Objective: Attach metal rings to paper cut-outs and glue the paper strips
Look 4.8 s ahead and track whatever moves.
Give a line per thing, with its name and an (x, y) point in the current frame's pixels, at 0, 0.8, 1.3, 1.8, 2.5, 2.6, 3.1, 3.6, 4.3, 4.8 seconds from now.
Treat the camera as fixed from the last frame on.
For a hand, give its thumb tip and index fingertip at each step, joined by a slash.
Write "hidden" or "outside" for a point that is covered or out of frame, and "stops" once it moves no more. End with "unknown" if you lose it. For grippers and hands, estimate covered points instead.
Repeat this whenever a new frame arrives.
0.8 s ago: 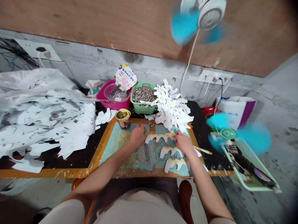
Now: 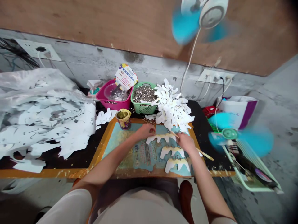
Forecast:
wooden glue brush: (195, 148) (195, 148) (195, 148) (195, 148) (195, 148) (195, 148) (195, 149) (197, 151) (197, 149) (151, 100)
left hand: (154, 135)/(155, 133) (150, 126)/(153, 125) (155, 129)/(155, 129) (159, 132)/(160, 131) (135, 116)/(136, 112) (136, 115)/(137, 113) (154, 125)/(155, 125) (165, 132)/(165, 132) (158, 124)/(160, 121) (115, 135)/(116, 133)
right hand: (178, 138)/(177, 138) (178, 138)/(176, 137) (178, 139)/(177, 138) (178, 139)/(177, 138) (178, 139)/(177, 138) (178, 138)/(177, 138) (178, 138)/(176, 138) (178, 139)/(177, 139) (180, 135)/(181, 137) (151, 86)/(146, 104)

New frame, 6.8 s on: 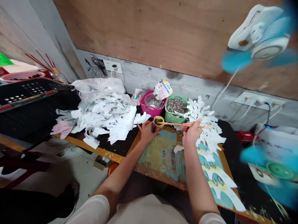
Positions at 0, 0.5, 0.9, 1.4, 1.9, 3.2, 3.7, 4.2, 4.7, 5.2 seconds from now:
wooden glue brush: (183, 125) (181, 125) (191, 117) (181, 102) (189, 129) (179, 160) (177, 166) (170, 172) (171, 179) (181, 174)
white paper cut-out: hidden hidden (131, 113) (136, 125) (148, 142) (154, 149) (152, 151) (154, 159) stops
left hand: (159, 132)/(153, 123) (141, 126)/(139, 120) (133, 123)/(133, 117) (140, 127)/(136, 126) (149, 142)/(150, 139) (159, 166)/(158, 158) (156, 169)/(156, 159) (151, 160)/(153, 156) (158, 170)/(153, 156) (159, 171)/(152, 148)
right hand: (202, 119)/(188, 124) (201, 123)/(191, 126) (207, 110)/(192, 116) (205, 116)/(195, 117) (203, 129)/(198, 132) (191, 159)/(183, 161) (179, 161)/(173, 163) (170, 166)/(165, 172) (170, 175)/(165, 178) (178, 173)/(175, 167)

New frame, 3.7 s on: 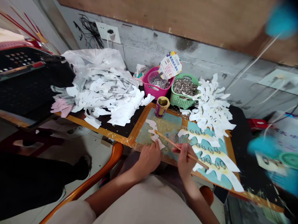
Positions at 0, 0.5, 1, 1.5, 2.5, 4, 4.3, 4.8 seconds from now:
wooden glue brush: (181, 150) (173, 155) (174, 161) (185, 158) (184, 125) (183, 130) (187, 128) (187, 128)
white paper cut-out: (154, 134) (156, 141) stops
left hand: (158, 151)/(158, 141) (153, 142)/(155, 139) (160, 152)/(155, 138) (161, 152)/(154, 130) stops
right hand: (184, 145)/(176, 147) (173, 150)/(168, 155) (173, 158)/(168, 160) (182, 156)/(179, 151) (181, 122)/(183, 124) (181, 126)/(182, 128) (185, 125)/(186, 127) (187, 125)/(187, 128)

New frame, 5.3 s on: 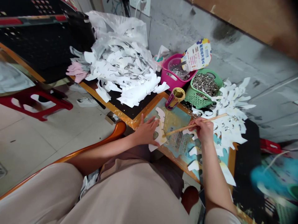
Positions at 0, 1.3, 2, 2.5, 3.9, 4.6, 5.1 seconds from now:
wooden glue brush: (196, 124) (191, 118) (188, 81) (228, 95) (194, 124) (210, 118) (188, 132)
left hand: (160, 144)/(161, 121) (160, 144)/(161, 122) (160, 145)/(162, 123) (161, 144)/(161, 122) (158, 121)/(160, 110) stops
right hand: (195, 121)/(194, 124) (191, 114)/(189, 117) (181, 83)/(185, 88) (232, 88)/(229, 92) (195, 118)/(191, 121) (227, 122)/(219, 119) (186, 131)/(183, 129)

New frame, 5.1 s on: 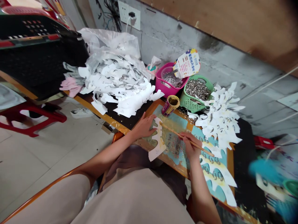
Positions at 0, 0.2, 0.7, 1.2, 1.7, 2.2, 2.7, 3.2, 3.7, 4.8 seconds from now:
wooden glue brush: (186, 139) (189, 136) (195, 135) (190, 131) (194, 135) (196, 136) (198, 138) (199, 136) (196, 142) (202, 144)
left hand: (156, 128)/(157, 117) (156, 129)/(157, 117) (156, 129)/(157, 116) (156, 128)/(158, 118) (156, 128)/(159, 120) (160, 146)/(160, 124) stops
right hand: (184, 138)/(181, 136) (188, 136)/(185, 133) (191, 131)/(187, 131) (190, 130)/(187, 129) (192, 133)/(188, 134) (197, 136)/(193, 136) (198, 136)/(194, 136) (199, 134)/(194, 134) (198, 139)/(194, 140) (204, 143)/(199, 143)

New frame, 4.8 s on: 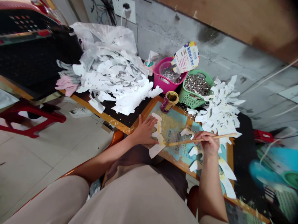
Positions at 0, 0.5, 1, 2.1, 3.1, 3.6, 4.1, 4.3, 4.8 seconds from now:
wooden glue brush: (201, 140) (203, 121) (186, 88) (185, 99) (202, 121) (211, 131) (192, 134) (190, 134) (196, 132)
left hand: (159, 142)/(159, 121) (159, 142)/(159, 121) (159, 139)/(159, 120) (169, 114)/(169, 101) (166, 113)/(166, 99) (155, 122)/(156, 114) (158, 146)/(159, 130) stops
right hand: (204, 138)/(199, 139) (207, 119)/(203, 118) (176, 87)/(181, 93) (177, 96)/(180, 104) (214, 115)/(214, 120) (228, 133)/(225, 133) (192, 130)/(190, 131) (186, 132)/(187, 129) (191, 129)/(189, 129)

